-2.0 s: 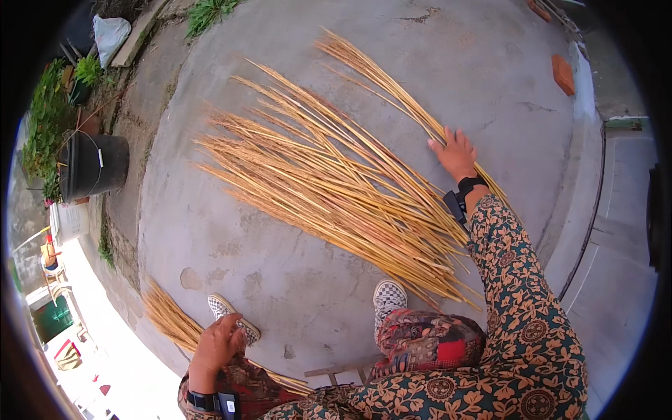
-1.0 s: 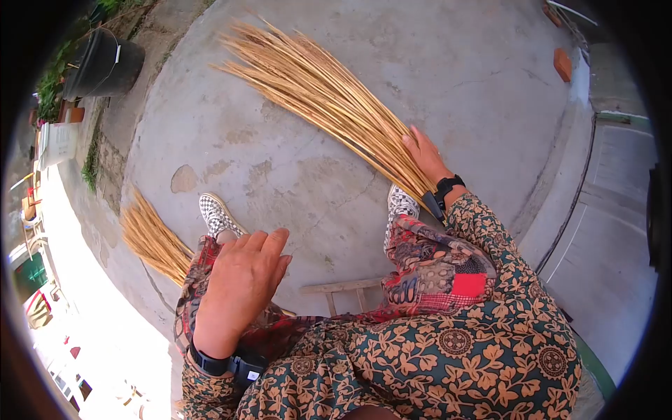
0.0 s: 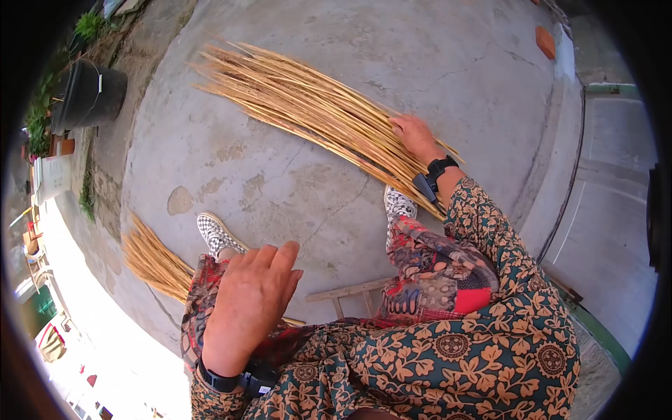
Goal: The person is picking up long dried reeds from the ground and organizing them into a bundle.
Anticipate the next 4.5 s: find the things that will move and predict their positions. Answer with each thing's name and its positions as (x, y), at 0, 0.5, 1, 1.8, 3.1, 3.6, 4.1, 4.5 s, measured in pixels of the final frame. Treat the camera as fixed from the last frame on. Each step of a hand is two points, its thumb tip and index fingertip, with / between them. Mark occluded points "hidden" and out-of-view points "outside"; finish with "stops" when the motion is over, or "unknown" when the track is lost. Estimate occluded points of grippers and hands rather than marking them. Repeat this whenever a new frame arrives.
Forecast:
small bunch of dried reeds: hidden hidden hidden hidden (367, 95) (368, 96) (379, 63) (619, 83)
left hand: (294, 277)/(292, 248) (294, 273)/(292, 244) (291, 280)/(289, 252) (290, 279)/(289, 250) (295, 282)/(293, 250) (288, 284)/(285, 253) (286, 288)/(281, 265) (248, 252)/(240, 231)
right hand: (397, 129)/(394, 120) (407, 129)/(405, 122) (402, 119)/(406, 115) (385, 136)/(389, 136) (387, 113)/(391, 111) (391, 113)/(394, 109) (426, 114)/(425, 107) unknown

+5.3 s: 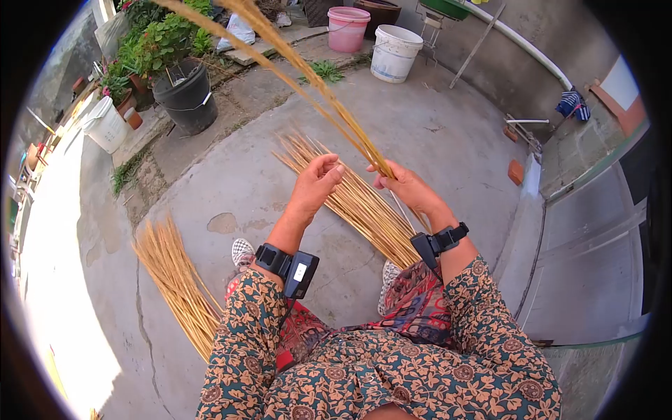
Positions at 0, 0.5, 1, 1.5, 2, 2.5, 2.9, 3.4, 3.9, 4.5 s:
small bunch of dried reeds: (352, 126) (343, 163) (348, 171) (353, 170) (353, 176) (349, 176) (346, 181) (353, 182) stops
left hand: (342, 164)/(338, 157) (312, 151)/(320, 153) (326, 162)/(336, 157) (328, 160)/(337, 153) (314, 154)/(321, 151) (310, 151)/(319, 149) (313, 156)/(318, 158) (316, 155)/(323, 154) (314, 154)/(322, 155) (334, 162)/(342, 169)
right hand: (379, 180)/(369, 169) (405, 207)/(400, 209) (398, 197)/(393, 205) (394, 196)/(393, 208) (394, 207)/(390, 215) (387, 201)/(390, 224) (383, 206)/(380, 202) (386, 196)/(382, 195) (388, 199)/(390, 211) (392, 205)/(402, 207)

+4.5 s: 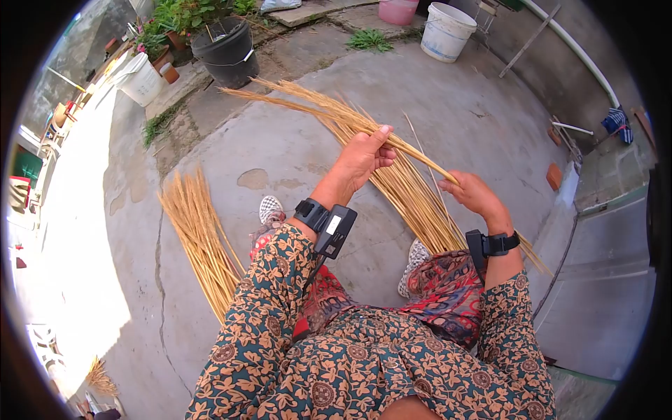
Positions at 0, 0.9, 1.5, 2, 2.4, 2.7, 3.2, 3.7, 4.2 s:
small bunch of dried reeds: (407, 149) (409, 145) (441, 160) (467, 184) (448, 163) (433, 154) (428, 152) (365, 124) (320, 108)
left hand: (385, 125)/(393, 135) (327, 105)/(330, 111) (356, 114)/(358, 123) (393, 132)/(398, 137) (362, 118)/(370, 119) (371, 119)/(377, 125) (363, 115)/(372, 121) (359, 109)/(372, 116) (293, 94)/(311, 95)
right hand: (439, 182)/(448, 186) (456, 173)/(459, 190) (460, 166)/(460, 185) (436, 170)/(442, 174) (454, 169)/(454, 170) (448, 165)/(448, 158) (446, 169)/(448, 167) (435, 160)/(436, 153) (434, 142)/(435, 119)

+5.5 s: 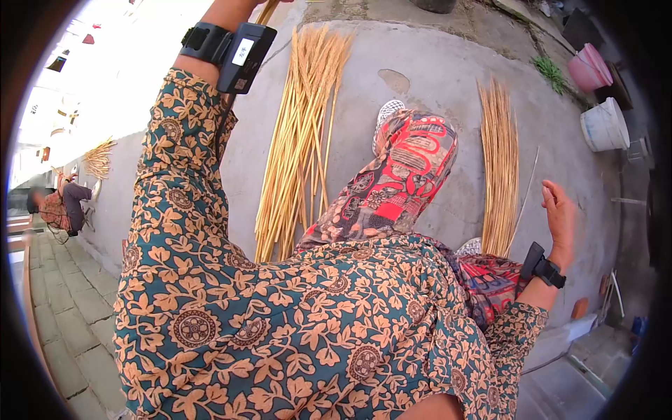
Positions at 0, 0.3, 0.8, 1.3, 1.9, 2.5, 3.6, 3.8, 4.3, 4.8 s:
small bunch of dried reeds: hidden (300, 76) (297, 119) hidden hidden hidden hidden hidden hidden hidden

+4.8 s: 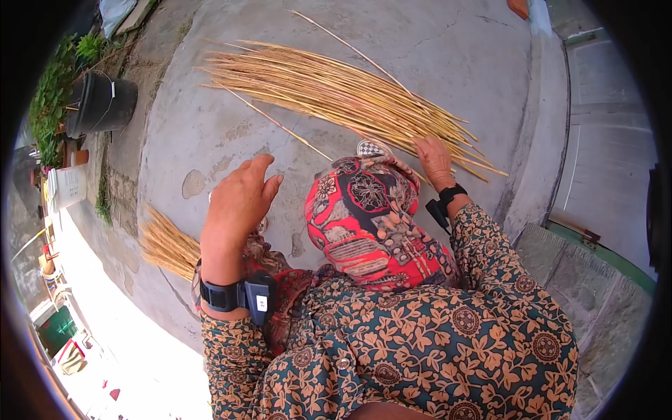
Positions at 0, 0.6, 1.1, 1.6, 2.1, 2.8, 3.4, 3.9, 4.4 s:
small bunch of dried reeds: hidden (391, 136) (403, 145) (272, 144) (245, 151) (243, 153) (249, 121) (248, 131) (244, 140)
left hand: (276, 179)/(267, 161) (276, 177)/(266, 160) (271, 174)/(260, 158) (219, 126)/(245, 132) (214, 127)/(241, 132) (234, 133)/(251, 136) (256, 126)/(270, 107) (237, 121)/(258, 124) (191, 128)/(210, 120)
right hand: (415, 149)/(414, 143) (431, 145)/(425, 139) (465, 172)/(464, 166) (373, 151)/(366, 151) (395, 138)/(395, 136) (426, 151)/(428, 144) (371, 131)/(369, 118) (370, 139)/(363, 125) (388, 134)/(386, 144)

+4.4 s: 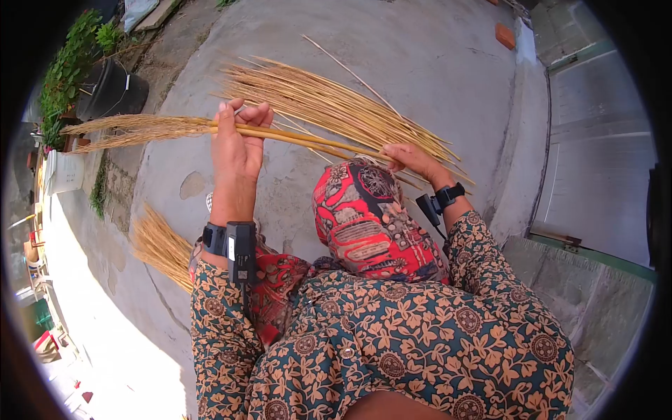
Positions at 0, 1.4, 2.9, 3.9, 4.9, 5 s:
small bunch of dried reeds: (262, 132) (255, 142) (271, 122) (238, 152) stops
left hand: (223, 106)/(241, 103) (232, 113)/(251, 112) (256, 106)/(269, 95) (184, 118)/(200, 111) stops
right hand: (388, 148)/(385, 159) (382, 164)/(379, 163) (380, 142)/(375, 145) (379, 163)/(380, 152) (385, 159)/(380, 153) (386, 157)/(382, 153)

